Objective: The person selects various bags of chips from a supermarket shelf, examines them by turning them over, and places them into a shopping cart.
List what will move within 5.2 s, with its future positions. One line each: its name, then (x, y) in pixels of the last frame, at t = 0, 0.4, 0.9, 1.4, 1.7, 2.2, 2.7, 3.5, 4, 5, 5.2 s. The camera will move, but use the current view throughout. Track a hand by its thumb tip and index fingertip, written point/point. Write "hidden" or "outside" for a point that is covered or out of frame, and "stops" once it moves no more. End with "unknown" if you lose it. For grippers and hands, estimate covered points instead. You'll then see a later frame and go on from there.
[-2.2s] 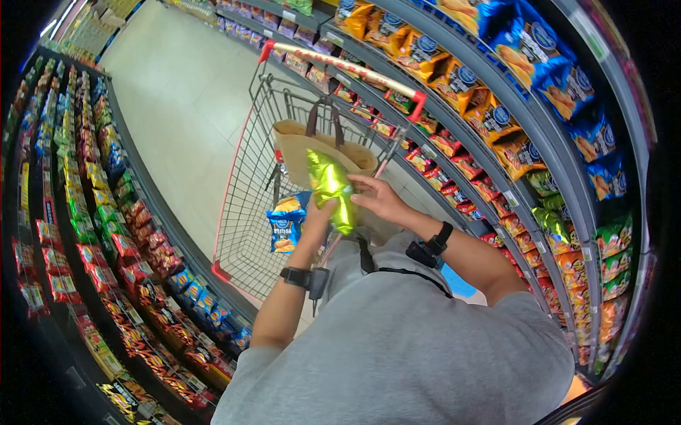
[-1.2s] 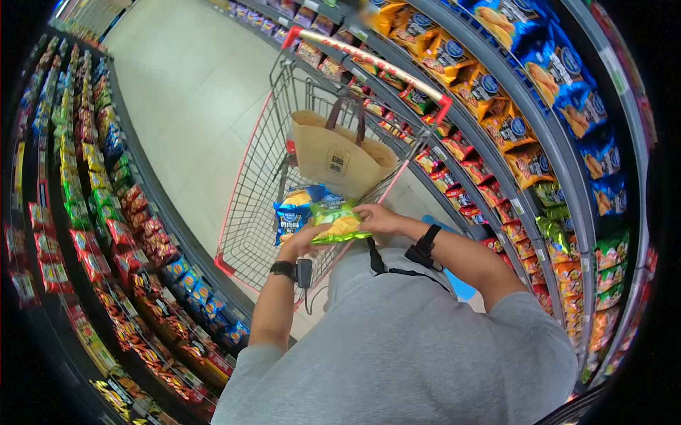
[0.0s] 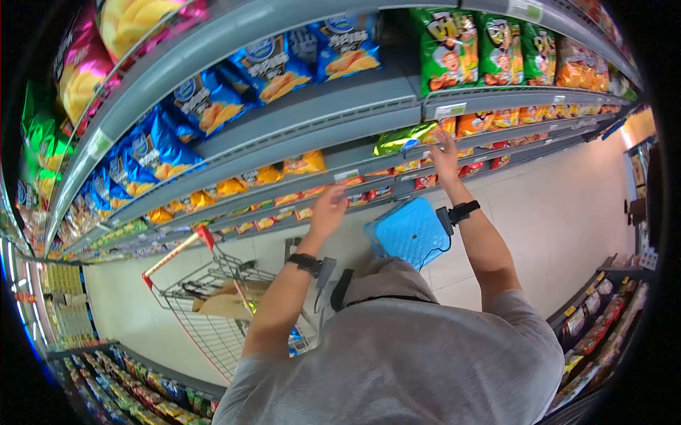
green cucumber chip bag: (405, 139) (400, 143) (348, 194) (273, 275) (251, 319) (229, 321) (224, 324) (212, 308) (227, 306) (207, 302) (200, 309)
left hand: (344, 201)/(343, 186) (389, 163)/(379, 139) (315, 203)/(311, 191) (231, 283)/(230, 282) (202, 312)/(205, 313) (212, 336)/(203, 321) (203, 339)/(197, 325) (201, 325)/(197, 315) (213, 330)/(208, 313) (203, 347)/(195, 331) (203, 347)/(191, 336)
right hand: (430, 144)/(439, 131) (425, 141)/(428, 127) (384, 181)/(380, 177) (276, 243)/(282, 244) (229, 288)/(230, 281) (209, 331)/(211, 317) (207, 328)/(210, 316) (207, 329)/(196, 306) (205, 307)/(208, 296) (193, 314)/(197, 301) (194, 330)/(185, 309)

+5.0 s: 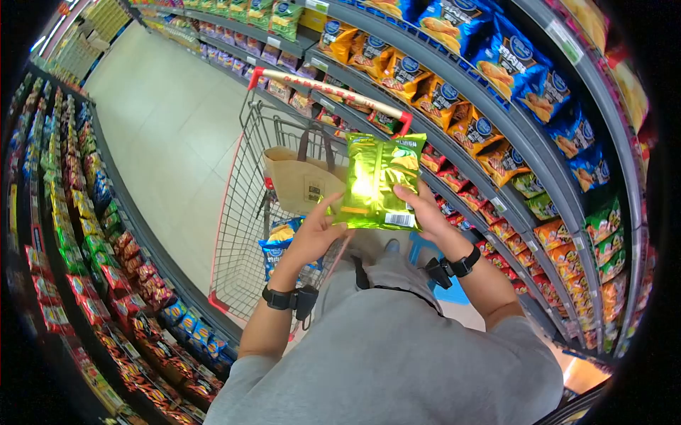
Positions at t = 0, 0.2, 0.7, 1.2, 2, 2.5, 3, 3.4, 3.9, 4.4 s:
green cucumber chip bag: (380, 182) (351, 176) (299, 232) (310, 247) (300, 220) hidden hidden hidden hidden hidden
blue chicken chip bag: (589, 170) (589, 170) (589, 170) (589, 170) (589, 170) (589, 170) (590, 172) (596, 182) (597, 201) (561, 237)
left hand: (346, 226)/(345, 196) (321, 220)/(311, 192) (286, 242)/(296, 227) (302, 256)/(305, 251) (309, 228)/(302, 215) (518, 176)/(523, 166) (593, 181)/(597, 153) (598, 191)/(599, 166) (595, 212)/(603, 194) (571, 246)/(577, 216)
right hand: (397, 186)/(394, 174) (359, 197)/(368, 165) (311, 220)/(304, 224) (329, 253)/(325, 237) (429, 240)/(424, 236) (529, 228)/(529, 219) (598, 195)/(607, 190) (600, 211)/(605, 204) (603, 230)/(610, 220) (575, 261)/(585, 236)

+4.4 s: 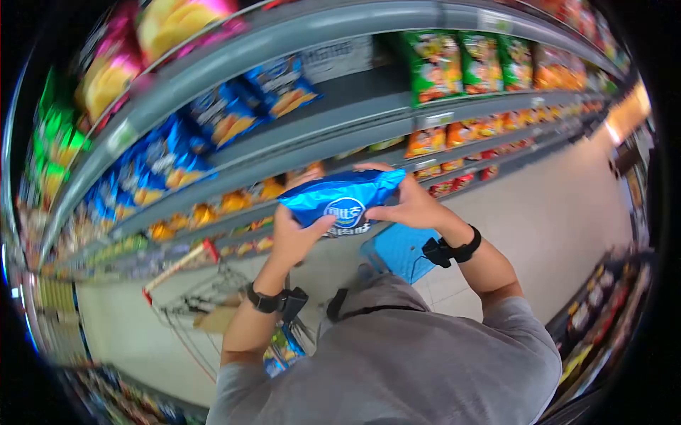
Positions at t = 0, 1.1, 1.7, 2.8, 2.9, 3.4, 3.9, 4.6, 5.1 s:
blue chicken chip bag: (343, 202) (276, 341) (243, 359) (261, 355) (264, 354) (254, 347) (245, 350) (260, 383) (295, 371)
left hand: (335, 216)/(314, 176) (251, 361)/(245, 354) (235, 392)/(218, 382) (230, 390)/(234, 378) (229, 390)/(233, 378) (239, 401)/(236, 390) (232, 411)/(222, 402) (238, 410)/(237, 404) (264, 412)/(272, 403)
right hand: (368, 215)/(359, 167) (250, 354)/(248, 342) (239, 389)/(224, 368) (227, 384)/(231, 374) (229, 381)/(235, 372) (221, 374)/(227, 370) (214, 371)/(224, 373) (232, 408)/(222, 401) (268, 396)/(264, 386)

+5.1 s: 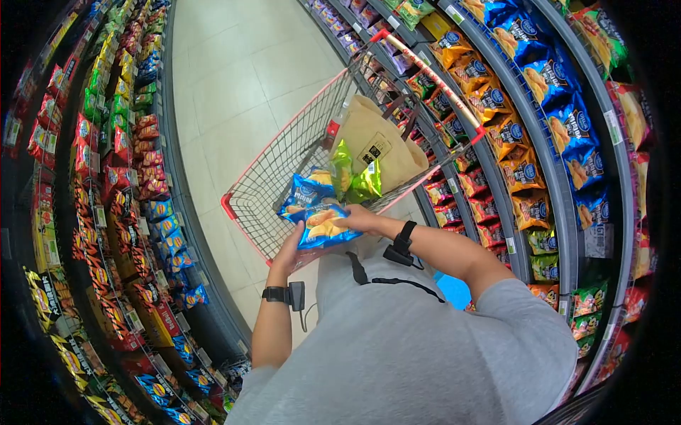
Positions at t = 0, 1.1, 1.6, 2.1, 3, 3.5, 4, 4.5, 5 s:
blue chicken chip bag: (322, 226) (306, 205) (318, 223) stops
blue chicken chip bag: (592, 208) (592, 208) (592, 208) (589, 214) (576, 247) (497, 221) (425, 206) (418, 187) (422, 181)
left hand: (305, 225)/(314, 228) (349, 208)/(346, 207) (557, 220)/(562, 215) (594, 219)/(604, 199) (577, 253)/(601, 240) (514, 225)/(509, 198) (430, 207)/(417, 184) (402, 202)/(393, 179) (429, 191)/(419, 168)
right hand: (334, 226)/(335, 211) (476, 256)/(473, 255) (567, 262)/(569, 255) (596, 231)/(603, 228) (576, 262)/(585, 253) (516, 240)/(519, 213) (448, 204)/(441, 191) (431, 193)/(433, 178) (457, 189)/(467, 169)

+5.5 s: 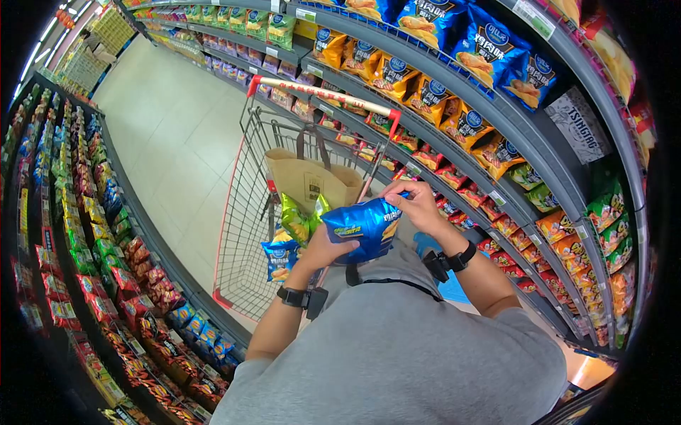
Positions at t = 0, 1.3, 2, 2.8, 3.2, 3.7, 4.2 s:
blue chicken chip bag: (362, 229) (350, 188) (346, 174) (305, 251) (293, 264) (279, 270) (287, 256)
left hand: (358, 243)/(352, 217) (319, 217)/(315, 201) (312, 217)/(306, 201) (289, 259)/(297, 256) (286, 272)/(286, 267) (272, 279)/(271, 278) (287, 249)/(273, 241)
right hand: (389, 199)/(385, 198) (362, 181)/(353, 187) (349, 180)/(352, 169) (301, 253)/(301, 242) (310, 264)/(310, 254) (366, 225)/(362, 224) (435, 222)/(430, 221)

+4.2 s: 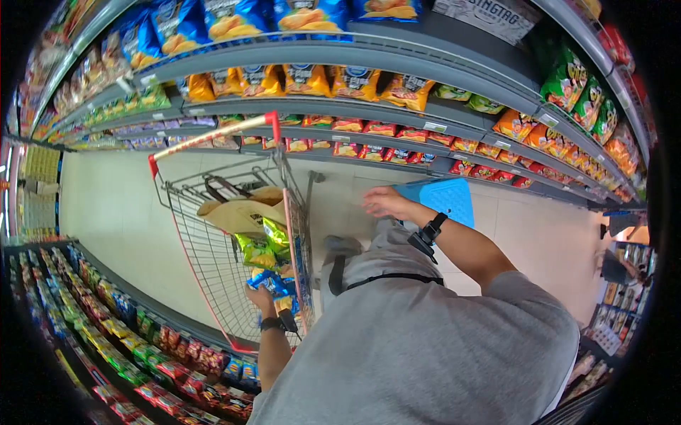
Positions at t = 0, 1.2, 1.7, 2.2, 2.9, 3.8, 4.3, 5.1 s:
orange beef chip bag: (406, 91) (414, 100) (422, 100) (355, 173) (282, 235) (312, 185) (361, 174) (354, 179)
left hand: (260, 284)/(246, 283) (388, 146)/(393, 137) (377, 162)/(382, 152) (362, 192)/(336, 153) (273, 248)/(261, 230) (327, 201)/(304, 181) (376, 195)/(350, 171) (342, 169)/(344, 165)
right hand: (366, 199)/(364, 197) (435, 82)/(434, 81) (451, 97)/(448, 96) (389, 146)/(384, 144) (279, 234)/(280, 220) (349, 220)/(342, 182) (389, 180)/(381, 146) (372, 152)/(355, 159)

